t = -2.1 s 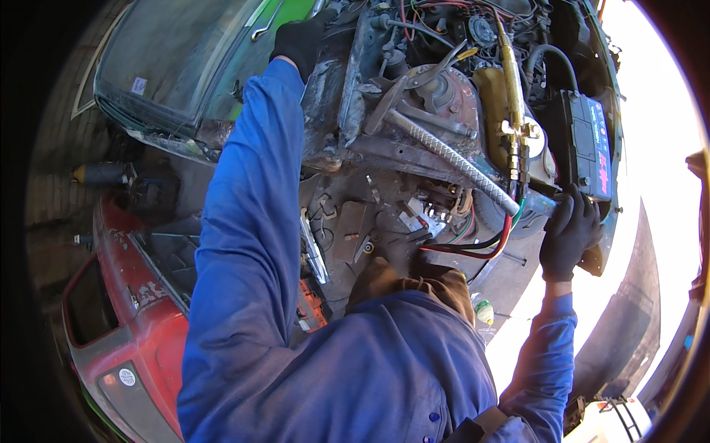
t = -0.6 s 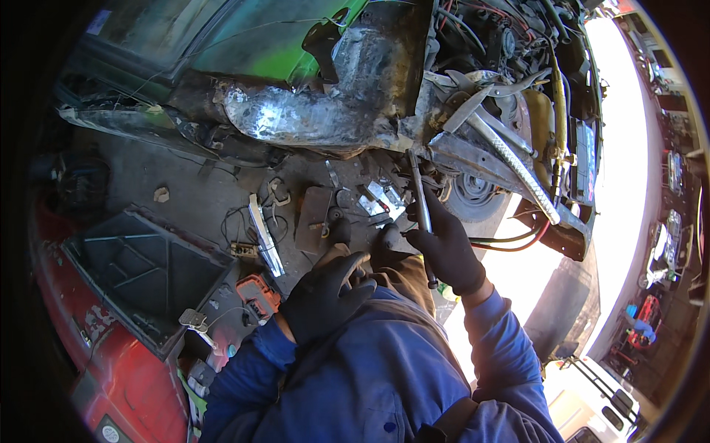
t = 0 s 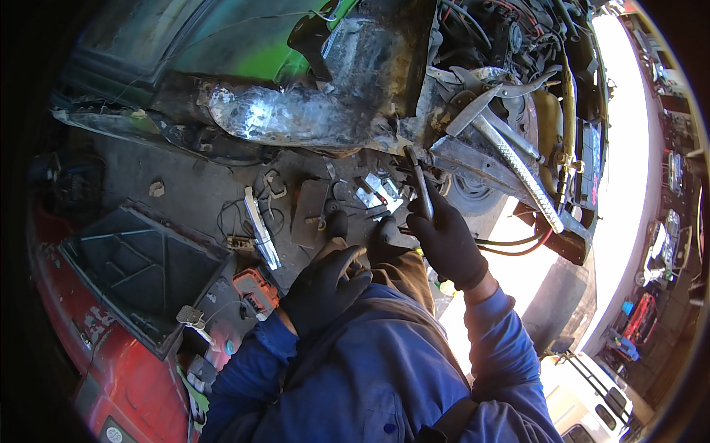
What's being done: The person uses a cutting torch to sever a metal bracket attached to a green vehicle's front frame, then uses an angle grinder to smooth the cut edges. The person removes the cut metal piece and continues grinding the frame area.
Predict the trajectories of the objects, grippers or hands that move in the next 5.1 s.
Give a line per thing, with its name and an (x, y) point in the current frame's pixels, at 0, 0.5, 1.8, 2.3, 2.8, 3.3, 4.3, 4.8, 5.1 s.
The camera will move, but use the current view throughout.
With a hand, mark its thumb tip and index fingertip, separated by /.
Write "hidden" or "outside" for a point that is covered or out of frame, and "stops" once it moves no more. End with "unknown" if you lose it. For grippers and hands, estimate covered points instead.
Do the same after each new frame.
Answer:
brass gas torch: (570, 116) (570, 116) (570, 116) (570, 116) (570, 116) (570, 116) (569, 106) (628, 195) (628, 229)
steel tubular bar: (422, 190) (424, 193) (436, 208) (436, 202) (435, 197) (435, 198) (445, 222) stops
left hand: (369, 279)/(361, 246) (416, 218)/(427, 207) (442, 222)/(442, 212) (441, 213)/(438, 217) (453, 221)/(446, 223) (452, 220)/(448, 220) (365, 175)/(385, 158) (315, 317)/(313, 312) (317, 318)/(311, 308)
right hand: (415, 219)/(416, 179) (411, 216)/(426, 170) (458, 269)/(447, 287) (438, 262)/(451, 225) (439, 250)/(436, 246) (437, 252)/(436, 244) (552, 160)/(574, 136) (591, 251)/(593, 240) (588, 296)/(609, 271)

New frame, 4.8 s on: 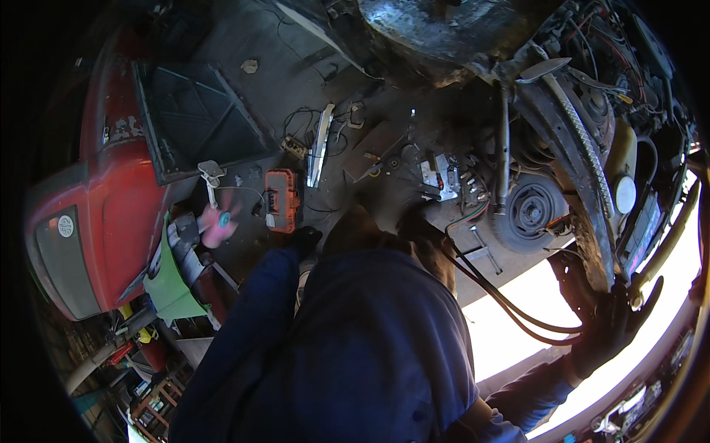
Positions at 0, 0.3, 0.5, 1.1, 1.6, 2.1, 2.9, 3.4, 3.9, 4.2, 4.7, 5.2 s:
brass gas torch: (673, 235) (669, 247) (609, 247) (394, 192) (403, 198) (360, 209) (419, 303) (436, 262) (444, 252) (422, 212) (393, 161) (402, 163)
hammer with ribbed metal handle: (579, 133) (579, 133) (579, 133) (579, 133) (579, 133) (579, 133) (579, 133) (579, 133) (579, 133) (579, 133) (565, 119) (598, 124)
small orange lighter: (372, 156) (372, 156) (372, 156) (372, 156) (375, 164) (334, 162) (342, 165) hidden hidden hidden hidden hidden
left hand: (319, 237)/(320, 232) (320, 237)/(321, 228) (330, 208)/(330, 204) (370, 169)/(372, 165) (377, 165)/(377, 163) (341, 167)/(347, 166) (352, 125)/(364, 150) (440, 283)/(436, 279) (447, 269)/(442, 274) (429, 221)/(421, 241) (403, 179)/(395, 201) (410, 177)/(403, 196)
right hand: (618, 291)/(626, 277) (604, 328)/(636, 302) (514, 370)/(531, 355) (400, 262)/(406, 247) (404, 268)/(409, 256) (366, 305)/(367, 287) (403, 371)/(412, 352) (417, 356)/(425, 332) (448, 357)/(478, 313) (573, 273)/(606, 249) (586, 175)/(604, 160) (594, 202)/(602, 207)

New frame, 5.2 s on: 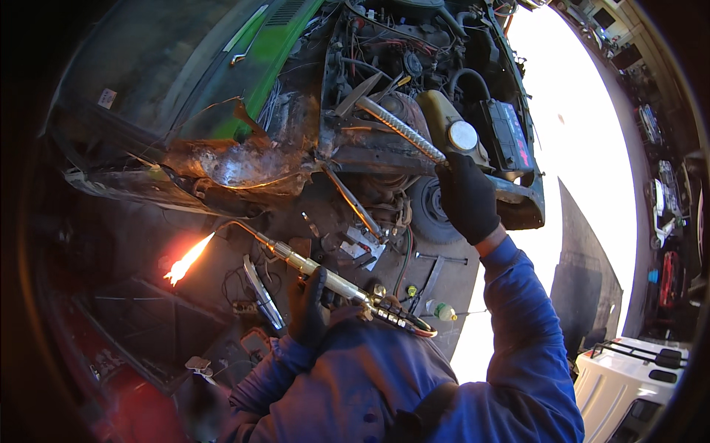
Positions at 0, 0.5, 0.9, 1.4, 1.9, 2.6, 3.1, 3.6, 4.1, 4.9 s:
brass gas torch: (307, 267) (314, 272) (323, 266) (338, 263) (359, 262) (362, 260) stops
hammer with ribbed metal handle: (397, 125) (451, 140) (458, 155) stops
left hand: (320, 270)/(327, 284) (327, 277)/(337, 285) (338, 272)/(348, 281) (349, 268)/(360, 281) (395, 319)/(380, 296) (409, 330)/(410, 304) stops
right hand: (440, 170)/(448, 166) (476, 189)/(484, 180) (433, 261)/(434, 235) (407, 302)/(401, 294) (421, 301)/(414, 297) stops

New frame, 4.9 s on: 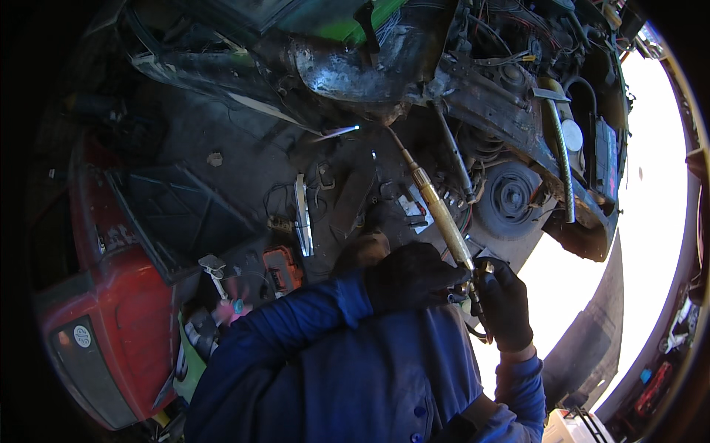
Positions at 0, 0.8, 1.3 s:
brass gas torch: (437, 207) (435, 220) (427, 218)
left hand: (450, 299)/(462, 277) outside outside
right hand: (483, 278)/(473, 273) (463, 275)/(458, 272) (449, 265)/(446, 259)

